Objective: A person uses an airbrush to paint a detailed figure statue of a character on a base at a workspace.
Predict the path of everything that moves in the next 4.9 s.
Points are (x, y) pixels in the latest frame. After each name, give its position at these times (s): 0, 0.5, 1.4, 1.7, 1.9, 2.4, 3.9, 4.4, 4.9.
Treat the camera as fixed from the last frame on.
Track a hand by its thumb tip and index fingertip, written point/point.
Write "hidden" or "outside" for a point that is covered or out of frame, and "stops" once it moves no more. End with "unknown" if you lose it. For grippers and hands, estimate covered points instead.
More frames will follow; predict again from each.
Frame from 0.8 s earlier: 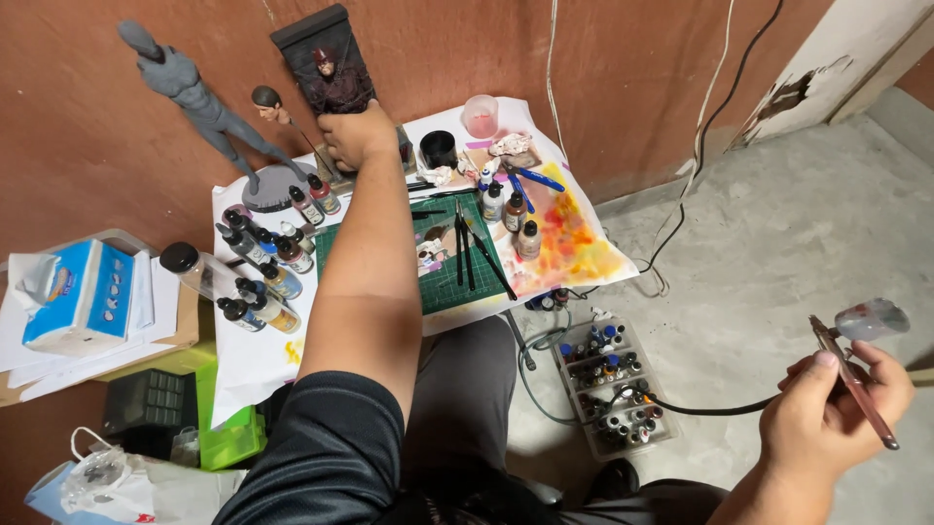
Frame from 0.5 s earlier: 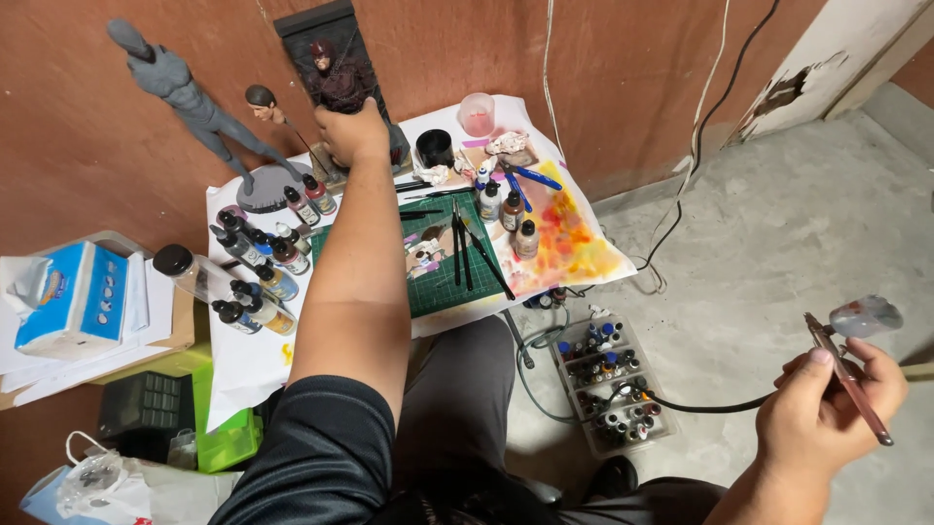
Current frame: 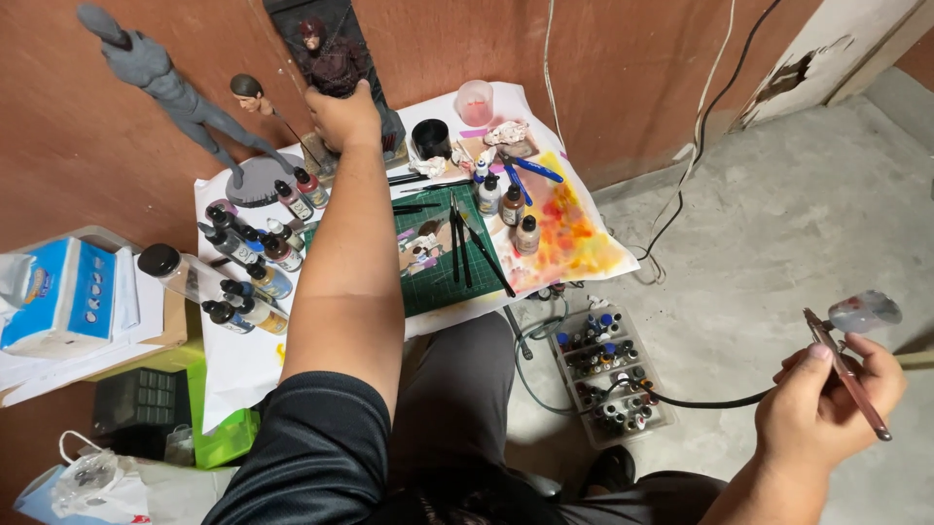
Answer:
airbrush with paint cup and hose: (843, 369) (843, 367) (718, 417) (660, 406) (640, 392) (638, 378) (633, 370) (638, 373) (652, 377)
left hand: (360, 81)/(315, 90) (364, 88)/(310, 95) (446, 447)/(450, 457) (421, 468)/(429, 444) (398, 470)/(412, 441) (397, 447)/(432, 433) (405, 431)/(432, 420) (409, 434)/(434, 422) (414, 440)/(441, 425)
right hand: (826, 351)/(852, 343) (823, 350)/(854, 343) (709, 415)/(705, 389) (647, 397)/(647, 379) (625, 385)/(633, 369) (624, 368)/(631, 357) (620, 362)/(624, 352) (628, 364)/(633, 353) (640, 367)/(645, 357)

